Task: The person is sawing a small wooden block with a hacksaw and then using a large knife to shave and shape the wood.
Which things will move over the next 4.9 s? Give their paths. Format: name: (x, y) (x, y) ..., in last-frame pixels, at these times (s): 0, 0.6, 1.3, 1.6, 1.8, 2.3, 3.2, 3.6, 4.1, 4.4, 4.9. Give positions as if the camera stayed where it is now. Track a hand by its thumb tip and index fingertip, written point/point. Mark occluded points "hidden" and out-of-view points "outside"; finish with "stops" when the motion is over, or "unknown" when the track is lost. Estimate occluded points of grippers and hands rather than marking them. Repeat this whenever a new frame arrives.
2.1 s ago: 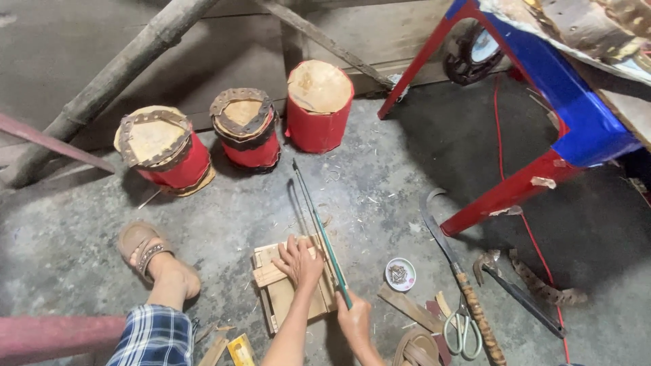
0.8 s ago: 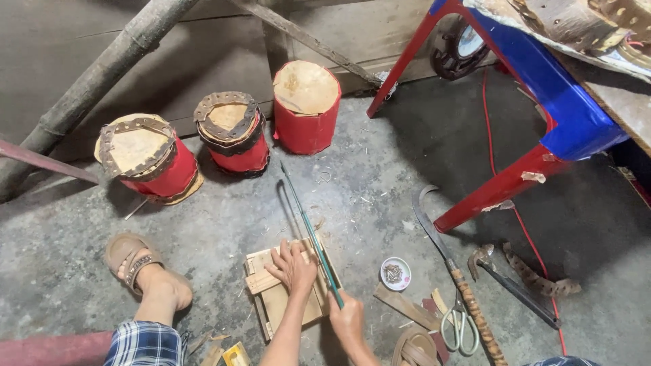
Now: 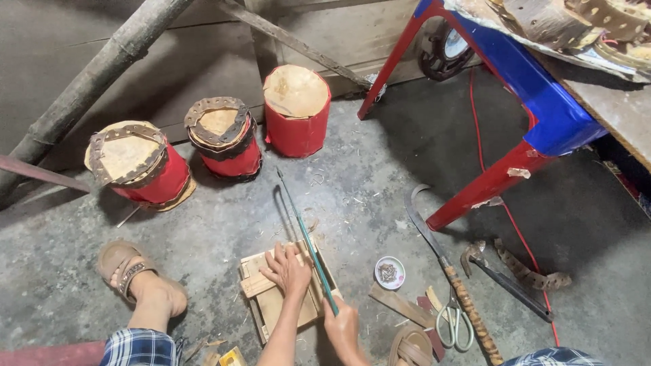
green-framed hacksaw: (307, 241) (303, 226) (302, 238) (304, 241) (305, 239) (309, 232) (308, 225) (308, 223) (311, 226) (312, 227) (310, 241)
left hand: (310, 253)/(297, 253) (310, 255)/(296, 253) (305, 260)/(294, 250) (306, 259)/(296, 252) (307, 259)/(297, 253) (307, 257)/(298, 253) (308, 254)/(299, 250) (306, 254)/(300, 249) (304, 250)/(298, 245) (285, 250)/(284, 246) (289, 294)/(272, 278)
right hand: (325, 302)/(326, 304) (321, 286)/(321, 289) (325, 302)/(325, 300) (326, 304)/(325, 301) (326, 303)/(326, 299) (325, 296)/(324, 298) (321, 288)/(320, 294) (324, 289)/(321, 290) (326, 292)/(324, 298) (327, 294)/(327, 299) (325, 298)/(326, 304)

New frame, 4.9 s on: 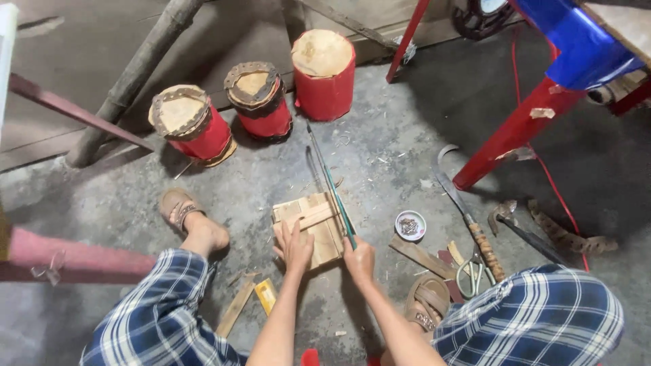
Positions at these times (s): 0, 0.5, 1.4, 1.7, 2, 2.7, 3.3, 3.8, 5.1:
small wooden block: hidden hidden hidden hidden hidden hidden (311, 165) (300, 182) hidden
left hand: (313, 234)/(299, 221) (316, 250)/(298, 232) (302, 182)/(302, 179) (304, 183)/(307, 180) (304, 184)/(304, 184) (292, 167)/(288, 162) (315, 167)/(308, 159) (299, 182)/(294, 170) (328, 160)/(325, 152)

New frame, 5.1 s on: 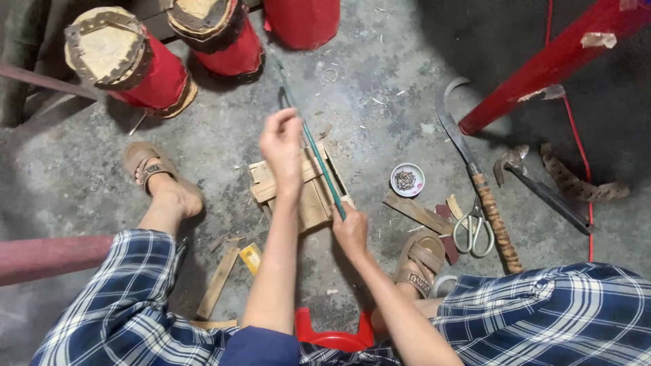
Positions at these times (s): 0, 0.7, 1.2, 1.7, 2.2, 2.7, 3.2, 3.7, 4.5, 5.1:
green-framed hacksaw: (308, 137) (310, 140) (313, 143) (312, 138) (319, 146) (315, 140) (310, 124) (305, 118) (306, 115) (318, 132)
left hand: (302, 122)/(298, 111) (315, 161)/(308, 159) (318, 154)/(310, 158) (318, 156)/(310, 159) (316, 160)/(310, 160) (315, 158)/(310, 158) (315, 157)/(312, 157) (315, 156)/(311, 156) (319, 157)/(311, 156) (321, 157)/(312, 156)
right hand: (333, 208)/(334, 215) (331, 209)/(333, 212) (330, 206)/(331, 207) (330, 203)/(331, 203) (332, 211)/(333, 209) (331, 206)/(334, 212) (327, 192)/(329, 199) (324, 187)/(326, 193) (324, 181)/(326, 192) (329, 195)/(330, 206)

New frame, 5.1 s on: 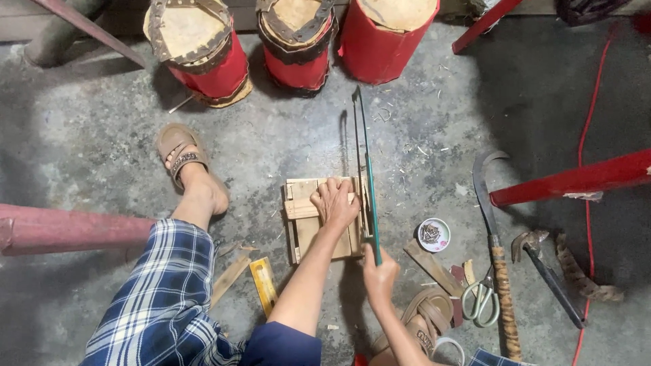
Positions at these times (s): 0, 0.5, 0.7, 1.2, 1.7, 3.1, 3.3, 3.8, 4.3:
green-framed hacksaw: (370, 178) (370, 179) (365, 159) (367, 165) (368, 181) stops
right hand: (365, 243)/(362, 253) (368, 248)/(366, 255) (365, 227)/(364, 239) (365, 236)/(362, 239) (367, 250)/(365, 251) (369, 252)/(366, 259) stops

